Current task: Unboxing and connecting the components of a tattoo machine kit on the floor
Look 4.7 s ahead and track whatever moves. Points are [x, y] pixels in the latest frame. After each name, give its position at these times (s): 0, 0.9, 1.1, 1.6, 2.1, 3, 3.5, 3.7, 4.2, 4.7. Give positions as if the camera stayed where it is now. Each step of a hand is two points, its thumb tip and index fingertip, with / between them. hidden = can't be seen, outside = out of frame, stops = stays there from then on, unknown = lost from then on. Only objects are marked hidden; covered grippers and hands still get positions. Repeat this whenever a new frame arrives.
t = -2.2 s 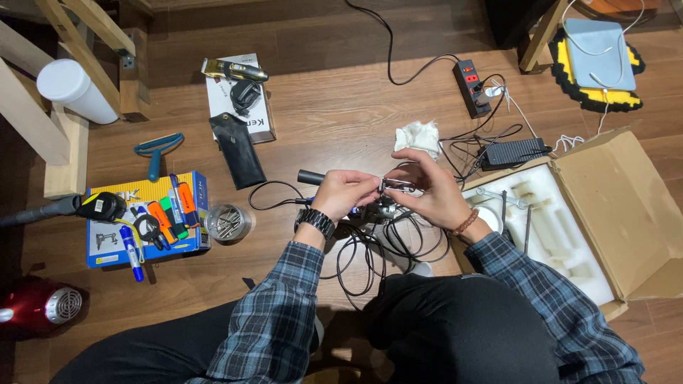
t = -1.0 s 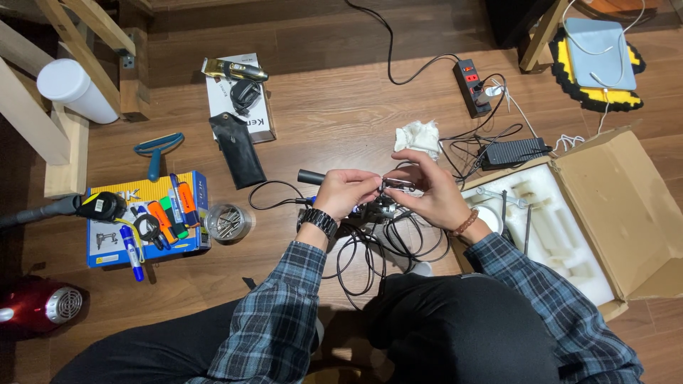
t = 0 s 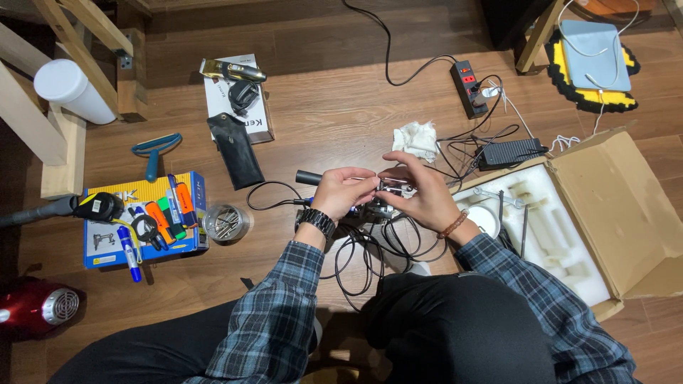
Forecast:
metal tufting gun machine with blue handle: [375, 199] [375, 199] [375, 199] [375, 198] [375, 198] [375, 198] [375, 199] [375, 199] [382, 194] [414, 195]
left hand: [376, 181]/[372, 174] [379, 182]/[373, 176] [380, 181]/[373, 175] [375, 181]/[369, 173] [375, 182]/[368, 172] [376, 185]/[367, 166] [375, 184]/[364, 168] [375, 184]/[366, 168] [368, 195]/[371, 181] [400, 198]/[405, 187]
right hand: [381, 193]/[384, 153] [382, 193]/[384, 157] [382, 193]/[384, 157] [384, 193]/[387, 156] [385, 196]/[386, 157] [384, 196]/[386, 157] [383, 195]/[385, 156] [383, 194]/[387, 155] [397, 193]/[401, 153] [434, 199]/[441, 155]

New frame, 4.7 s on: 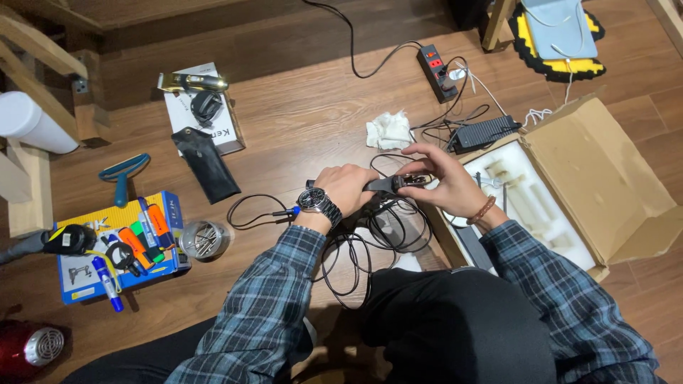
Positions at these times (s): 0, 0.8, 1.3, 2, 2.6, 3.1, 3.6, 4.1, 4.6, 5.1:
metal tufting gun machine with blue handle: [383, 190] [392, 185] [350, 178] [306, 178] [309, 169] [312, 170] [317, 168] [318, 169] [321, 172] [329, 172]
small metal hex key: hidden hidden [428, 185] [365, 177] [323, 155] [327, 156] [332, 157] [334, 158] [336, 170] [347, 165]
left hand: [371, 194]/[376, 182] [372, 192]/[377, 178] [348, 172]/[342, 153] [308, 155]/[291, 155] [319, 163]/[304, 156] [329, 169]/[310, 161] [333, 165]/[315, 161] [336, 170]/[314, 167] [331, 175]/[316, 163] [345, 175]/[320, 162]
right hand: [401, 192]/[403, 147] [453, 223]/[453, 218] [431, 192]/[430, 185] [370, 180]/[365, 174] [330, 162]/[330, 161] [332, 162]/[336, 164] [337, 162]/[343, 166] [339, 161]/[340, 163] [342, 168]/[341, 165] [353, 169]/[350, 170]

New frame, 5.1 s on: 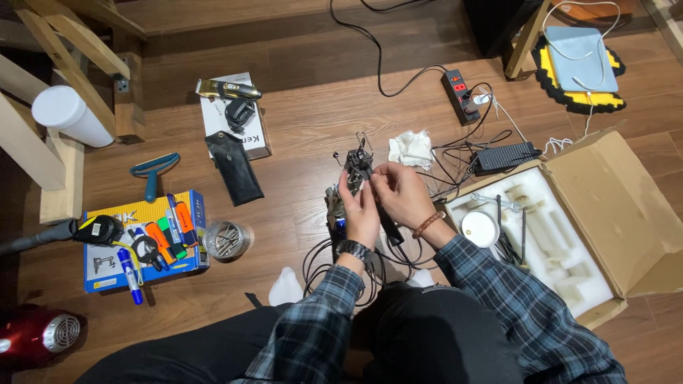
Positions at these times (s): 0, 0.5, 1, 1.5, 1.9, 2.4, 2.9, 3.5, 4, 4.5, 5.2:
small metal hex key: [369, 175] [376, 177] [377, 179] [380, 180] [383, 183] [374, 181] stops
left hand: [366, 185]/[342, 171] [378, 181]/[353, 167] [380, 185]/[352, 166] [376, 180]/[351, 163] [374, 181]/[352, 161] [368, 182]/[351, 160] [369, 183]/[353, 160] [370, 184]/[355, 160] [370, 182]/[353, 160] stops
right hand: [374, 179]/[372, 180] [382, 185]/[379, 184] [384, 186]/[378, 180] [389, 188]/[383, 184] [393, 184]/[388, 181] [389, 186]/[380, 182] [384, 182]/[379, 181] [381, 182]/[379, 180] [380, 177]/[379, 172] [378, 179]/[377, 172] [377, 181]/[376, 178]

